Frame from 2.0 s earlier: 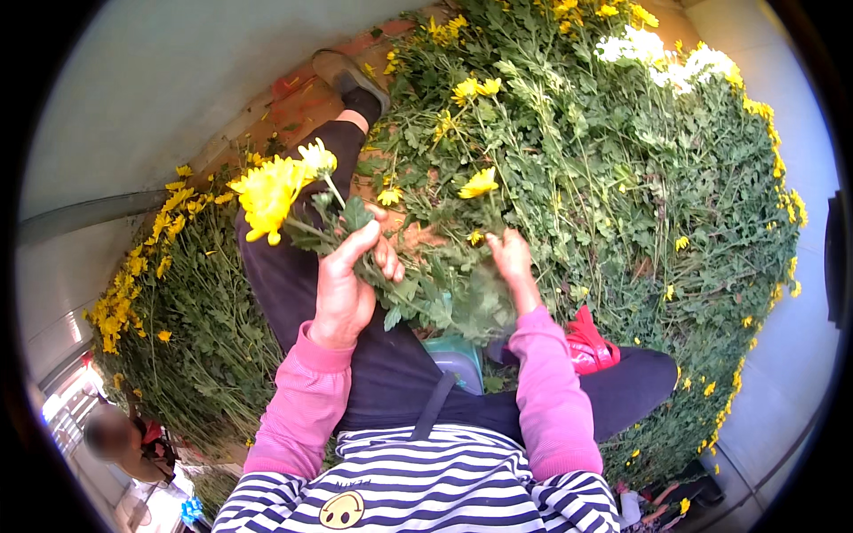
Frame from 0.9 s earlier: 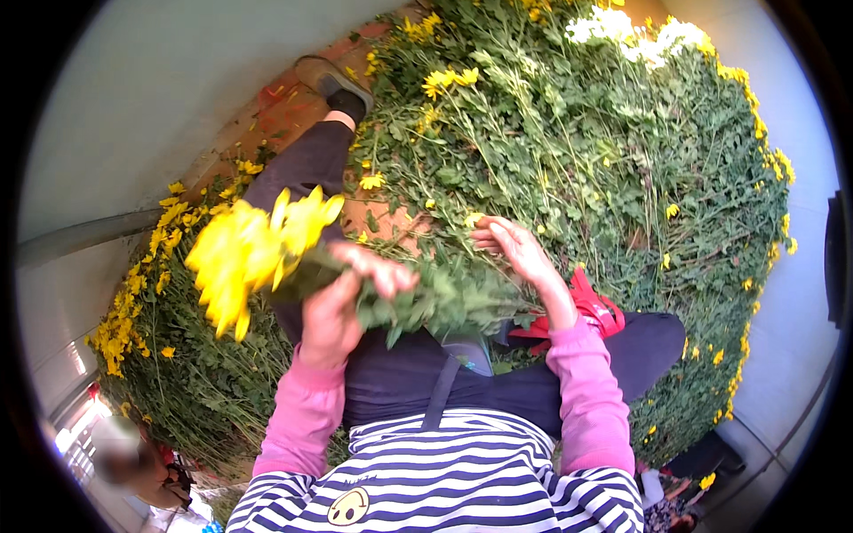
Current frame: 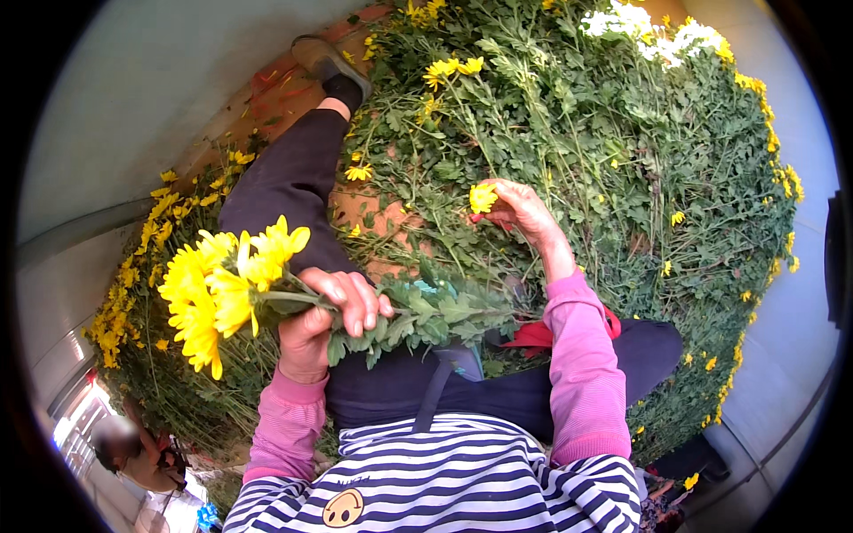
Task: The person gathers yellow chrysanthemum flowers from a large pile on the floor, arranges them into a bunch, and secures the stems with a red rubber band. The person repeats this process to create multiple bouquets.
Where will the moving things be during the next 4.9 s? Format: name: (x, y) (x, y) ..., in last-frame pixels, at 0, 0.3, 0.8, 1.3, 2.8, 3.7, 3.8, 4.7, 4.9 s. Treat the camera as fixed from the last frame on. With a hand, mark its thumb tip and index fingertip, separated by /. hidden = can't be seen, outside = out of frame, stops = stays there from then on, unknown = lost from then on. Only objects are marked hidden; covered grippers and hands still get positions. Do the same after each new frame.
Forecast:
bunch of yellow chrysanthemums: (307, 301) (312, 249) (311, 292) (304, 281) (322, 231) (323, 234) (321, 232) (321, 246) (319, 248)
yellow chrysanthemum stem: (488, 216) (473, 230) hidden hidden hidden hidden hidden hidden hidden
yellow chrysanthemum stem: hidden hidden hidden hidden hidden (454, 149) (454, 149) (459, 172) (470, 156)
left hand: (322, 313)/(341, 300) (360, 251)/(377, 217) (352, 311)/(357, 294) (355, 297)/(355, 283) (345, 228)/(353, 208) (357, 247)/(350, 236) (359, 246)/(352, 234) (348, 286)/(334, 249) (349, 287)/(337, 253)
right hand: (498, 184)/(480, 185) (496, 197)/(458, 192) (395, 163)/(396, 159) (401, 138)/(388, 122) (441, 253)/(433, 233) (442, 173)/(443, 169) (440, 178)/(444, 173) (453, 176)/(456, 174) (470, 168)/(464, 163)

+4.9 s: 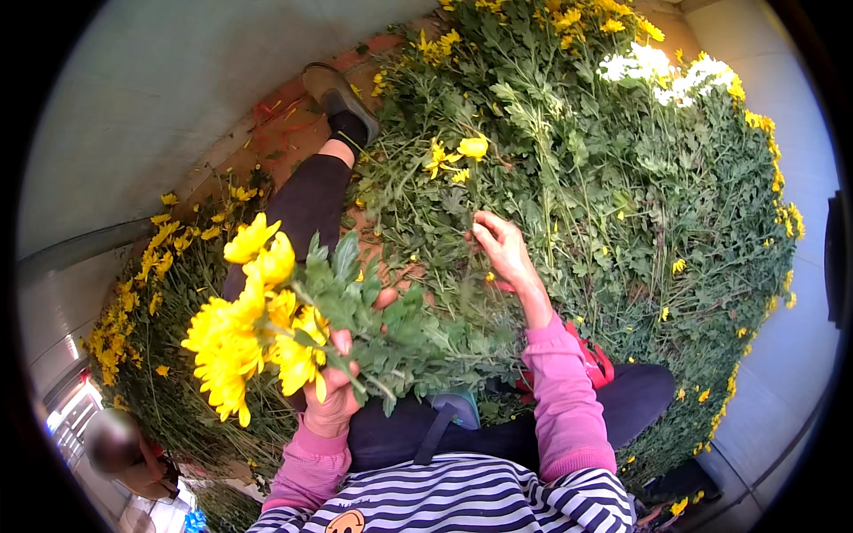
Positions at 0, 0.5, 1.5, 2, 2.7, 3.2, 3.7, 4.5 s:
bunch of yellow chrysanthemums: (327, 328) (326, 314) (315, 329) (336, 314) (341, 282) (305, 352) (308, 351) (319, 341)
yellow chrysanthemum stem: (462, 184) (462, 184) (437, 227) hidden hidden hidden hidden hidden
yellow chrysanthemum stem: hidden (443, 176) (443, 176) (443, 176) (443, 176) (443, 176) (456, 198) (550, 208)
left hand: (357, 367)/(344, 332) (356, 347)/(361, 314) (362, 376)/(367, 306) (369, 348)/(373, 314) (373, 332)/(353, 262) (327, 400)/(330, 352) (326, 401)/(341, 387) (353, 388)/(352, 339)
right hand: (475, 228)/(470, 220) (456, 245)/(454, 239) (420, 232)/(419, 219) (393, 369)/(399, 360) (395, 364)/(396, 311) (455, 277)/(464, 251) (463, 222)/(470, 214) (528, 228)/(529, 210)

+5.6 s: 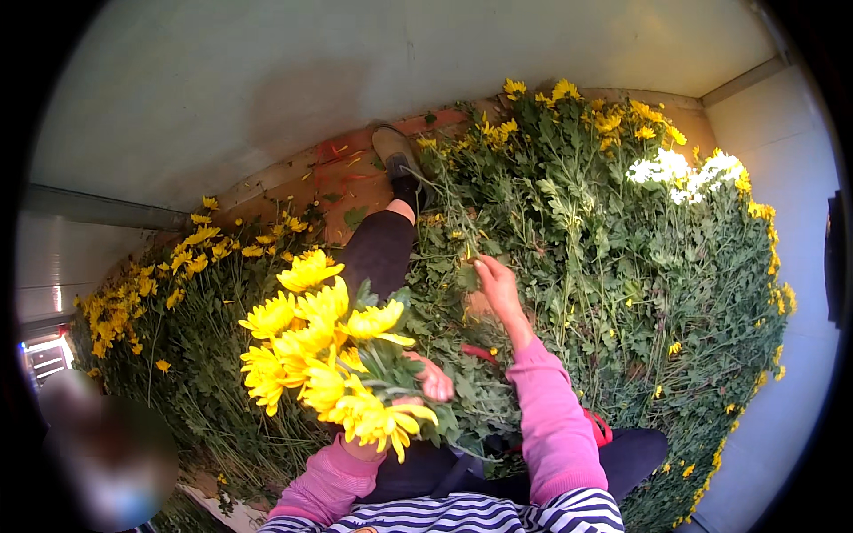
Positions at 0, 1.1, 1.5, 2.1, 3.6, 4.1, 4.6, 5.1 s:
bunch of yellow chrysanthemums: (367, 366) (367, 395) (387, 384) (351, 394) (366, 388) (379, 402) (379, 399) (386, 375)
yellow chrysanthemum stem: (467, 233) (585, 282) (469, 298) hidden hidden hidden hidden hidden
leafy green stem: hidden hidden hidden hidden (481, 406) (471, 355) (478, 380) (534, 325)
left hand: (416, 405)/(421, 368) (391, 413)/(398, 378) (422, 416)/(443, 345) (379, 448)/(392, 420) (368, 419)/(396, 365) (357, 433)/(395, 409) (367, 425)/(397, 394) (386, 405)/(395, 361)
right hand: (476, 269)/(476, 263) (571, 272)/(574, 255) (498, 326)/(493, 300) (434, 261)/(453, 245) (495, 364)/(514, 325) (458, 364)/(443, 352) (479, 389)/(480, 362) (587, 316)/(569, 305)

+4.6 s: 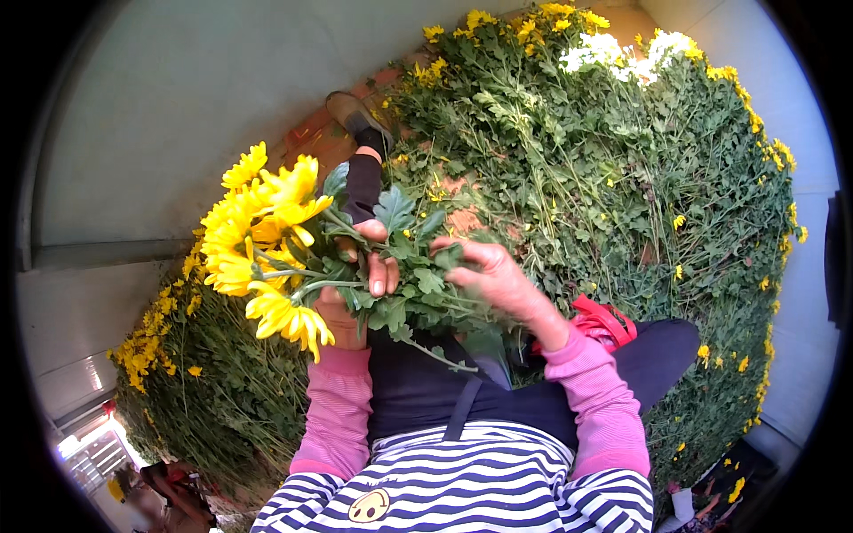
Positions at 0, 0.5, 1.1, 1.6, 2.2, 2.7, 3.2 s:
bunch of yellow chrysanthemums: (333, 260) (344, 249) (332, 262) (334, 264) (349, 248) (327, 266) (318, 258)
leafy green stem: (450, 260) (496, 203) hidden hidden hidden hidden hidden
chrysanthemum stem with yellow buds: hidden hidden hidden (439, 138) (494, 149) (442, 122) hidden
left hand: (328, 288)/(349, 254) (344, 270)/(354, 241) (329, 292)/(356, 265) (326, 293)/(356, 262) (331, 270)/(366, 238) (329, 290)/(348, 280) (312, 290)/(331, 258)
right hand: (453, 266)/(448, 243) (543, 179)/(523, 175) (425, 204)/(429, 185) (478, 164)/(474, 155) (510, 199)/(501, 185) (466, 158)/(474, 138) (475, 221)/(467, 201)

